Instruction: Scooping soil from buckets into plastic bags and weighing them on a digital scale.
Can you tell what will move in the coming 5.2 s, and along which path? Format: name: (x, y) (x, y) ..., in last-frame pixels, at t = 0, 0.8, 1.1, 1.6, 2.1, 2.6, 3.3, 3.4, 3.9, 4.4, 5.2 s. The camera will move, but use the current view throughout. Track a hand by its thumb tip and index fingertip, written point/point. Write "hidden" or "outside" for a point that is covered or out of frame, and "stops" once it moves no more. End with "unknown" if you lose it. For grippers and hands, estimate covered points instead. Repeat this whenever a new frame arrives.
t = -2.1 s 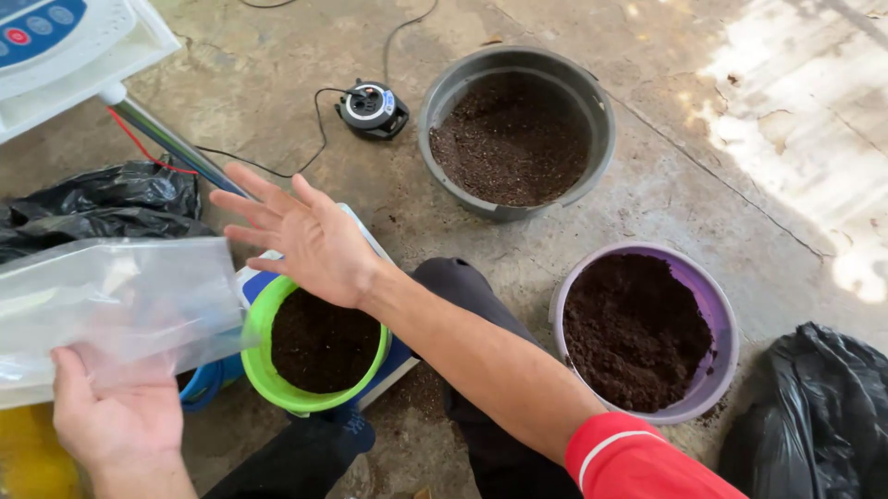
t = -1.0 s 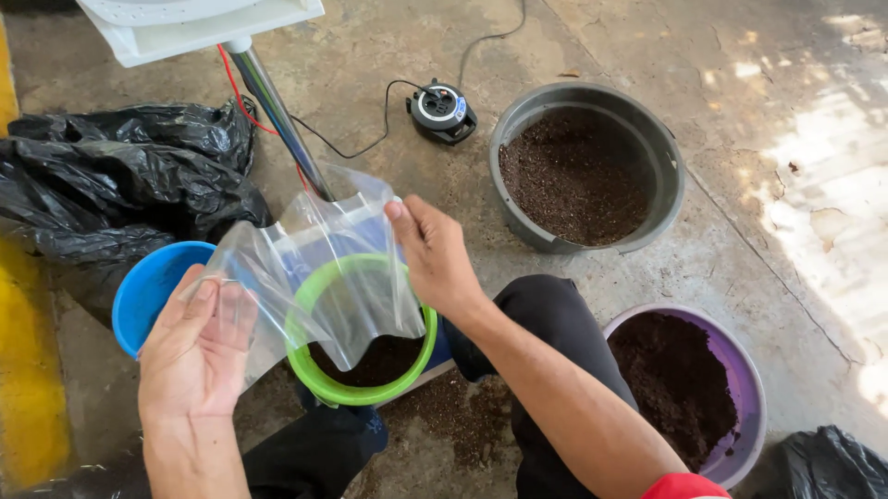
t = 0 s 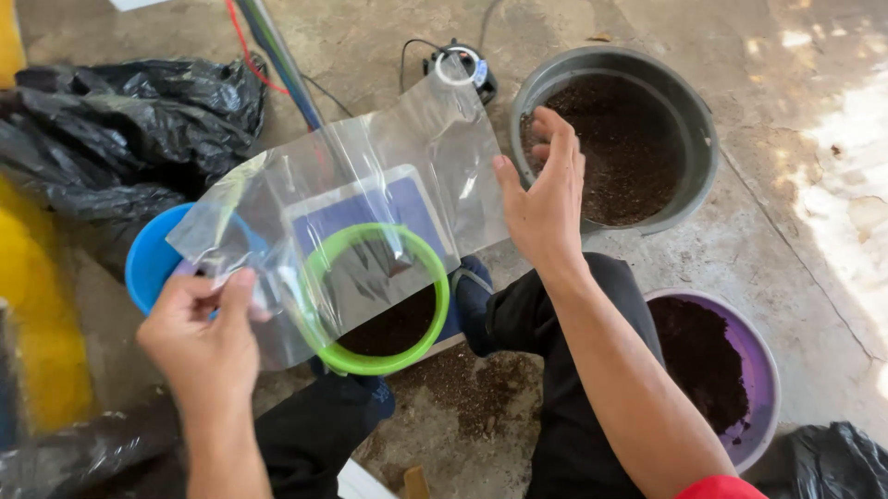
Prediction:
clear plastic bag: (347, 215) (331, 237) (349, 253) (351, 251) (383, 248) (372, 213) (408, 206) (415, 202) (375, 218) (389, 209) (425, 236)
left hand: (249, 272)/(236, 287) (343, 256)/(338, 247) (353, 245)/(335, 257) (320, 259)/(304, 246) (355, 249)/(349, 243) (291, 245)/(285, 245) (380, 264)/(379, 250) (348, 257)/(339, 245) (294, 244)/(284, 244) (307, 244)/(319, 238) (346, 273)/(352, 257)
right hand: (496, 159)/(525, 121) (339, 256)/(337, 244) (358, 231)/(360, 232) (391, 205)/(381, 207) (392, 226)/(404, 218) (443, 179)/(445, 176) (467, 189)/(459, 199) (491, 185)/(472, 198) (455, 210)/(463, 209) (472, 198)/(461, 198) (509, 188)/(508, 212)

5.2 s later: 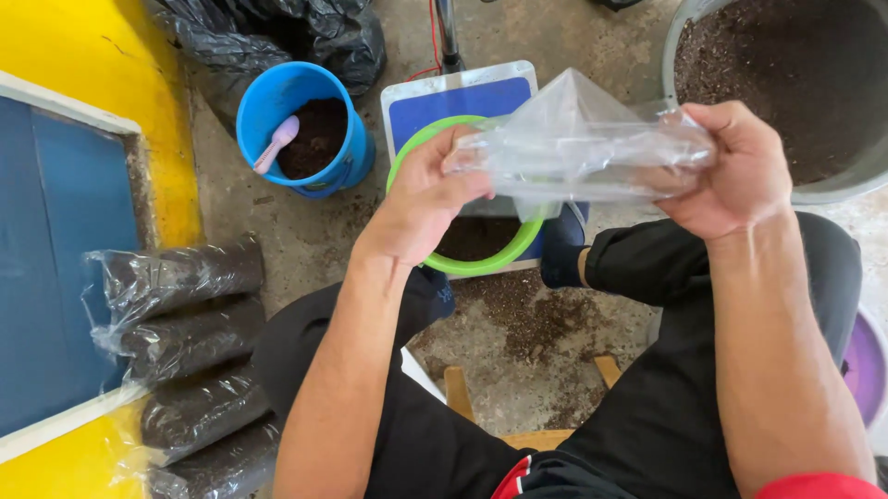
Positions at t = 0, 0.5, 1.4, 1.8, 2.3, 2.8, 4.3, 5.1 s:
clear plastic bag: (576, 150) (536, 151) (521, 169) (521, 161) (530, 173) (554, 149) (546, 202) (524, 242)
left hand: (481, 173)/(490, 155) (443, 158)/(427, 148) (441, 167)/(421, 166) (459, 172)/(437, 163) (458, 166)/(439, 157) (511, 178)/(503, 165) (523, 225)/(513, 194) (519, 270)/(485, 243)
right hand: (697, 111)/(688, 143) (617, 148)/(639, 117) (487, 224)/(485, 209) (523, 203)/(512, 170) (502, 253)/(528, 144) (534, 246)/(552, 161) (535, 272)/(537, 239) (520, 336)/(536, 204)

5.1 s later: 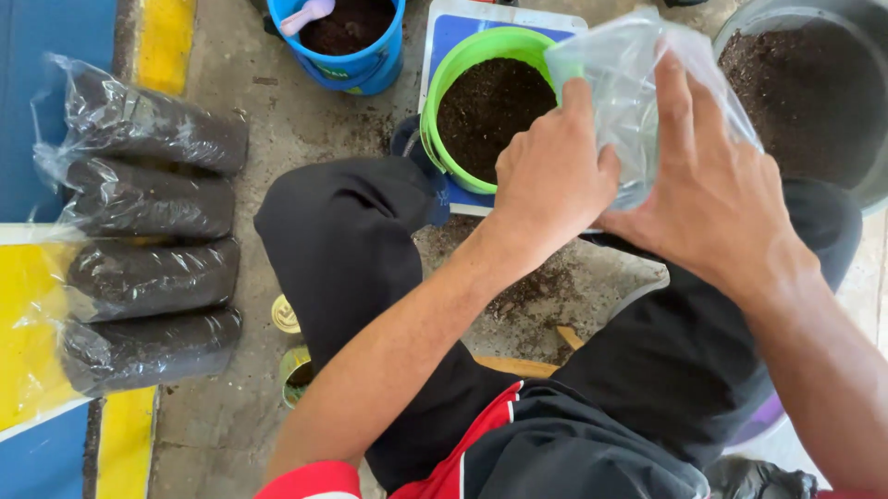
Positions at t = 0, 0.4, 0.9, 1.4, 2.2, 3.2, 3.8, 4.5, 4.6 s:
clear plastic bag: (631, 104) (626, 122) (635, 104) (627, 98) (612, 86) (656, 128) (729, 111) (789, 149) (783, 149)
stained pale green scoop with handle: (296, 374) (296, 374) (296, 374) (296, 374) (209, 320) outside (503, 51) (502, 114) (502, 133)
left hand: (604, 143)/(577, 109) (521, 85)/(501, 62) (198, 288)/(207, 295) (388, 379)/(385, 393) (270, 344)/(280, 337) (555, 64)/(521, 10) (461, 116)/(454, 112) (486, 177)/(481, 167) (495, 180)/(488, 173)
right hand: (586, 208)/(681, 45) (663, 185)/(676, 133) (728, 156)/(746, 144) unknown

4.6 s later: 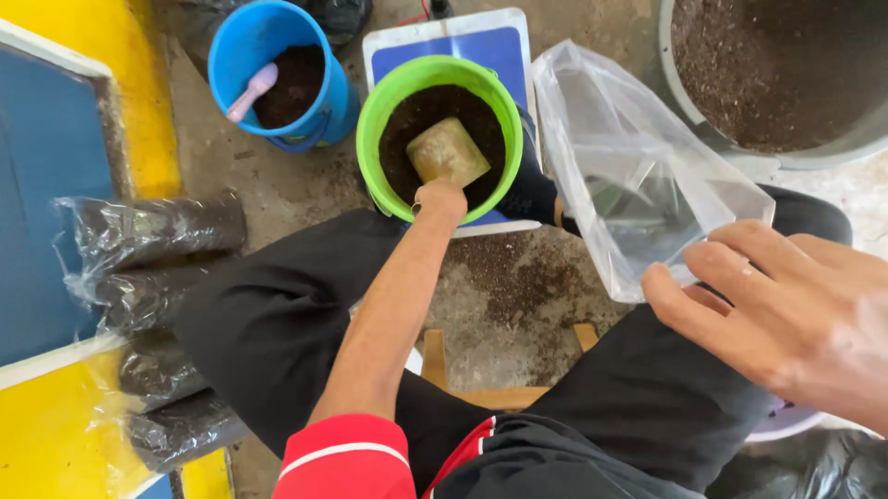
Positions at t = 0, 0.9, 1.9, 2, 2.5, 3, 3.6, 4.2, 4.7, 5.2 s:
clear plastic bag: (635, 169) (587, 179) (588, 263) (573, 274) (549, 266) (580, 188) (539, 207) (559, 194) stops
left hand: (452, 203)/(446, 196) (505, 173)/(492, 175) (506, 214)/(521, 237) (500, 220)/(515, 241) (524, 273)/(493, 228) (519, 175)/(515, 173) (513, 186)/(463, 163) (504, 172)/(497, 173) (506, 164)/(497, 171) (504, 184)/(494, 173)
right hand: (715, 308)/(665, 269) (634, 277)/(616, 245) (620, 235)/(614, 226) (611, 243)/(607, 229) (592, 259)/(599, 240) (617, 188)/(658, 144) (574, 186)/(580, 196) (544, 239)/(536, 188) (617, 204)/(624, 186) (613, 184)/(618, 192)

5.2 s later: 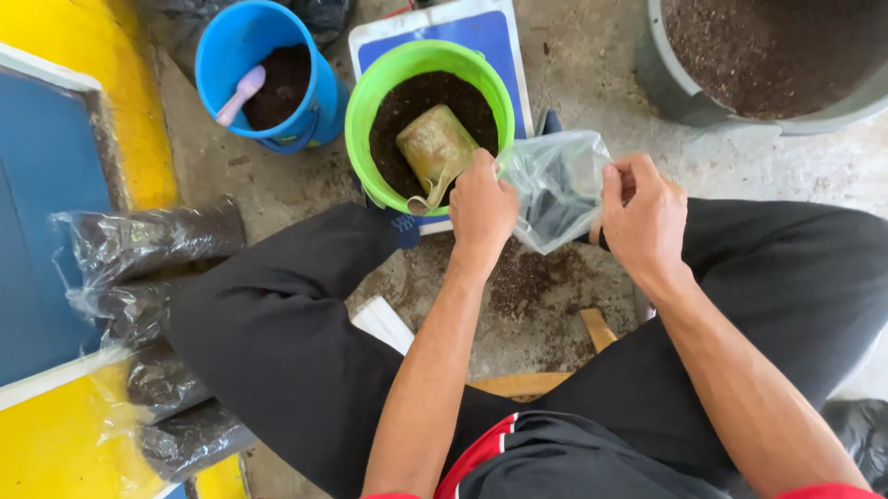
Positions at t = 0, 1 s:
clear plastic bag: (555, 187) (388, 103)
left hand: (500, 177)/(489, 167) (434, 139)/(435, 118)
right hand: (609, 169)/(615, 176) (580, 171)/(576, 179)

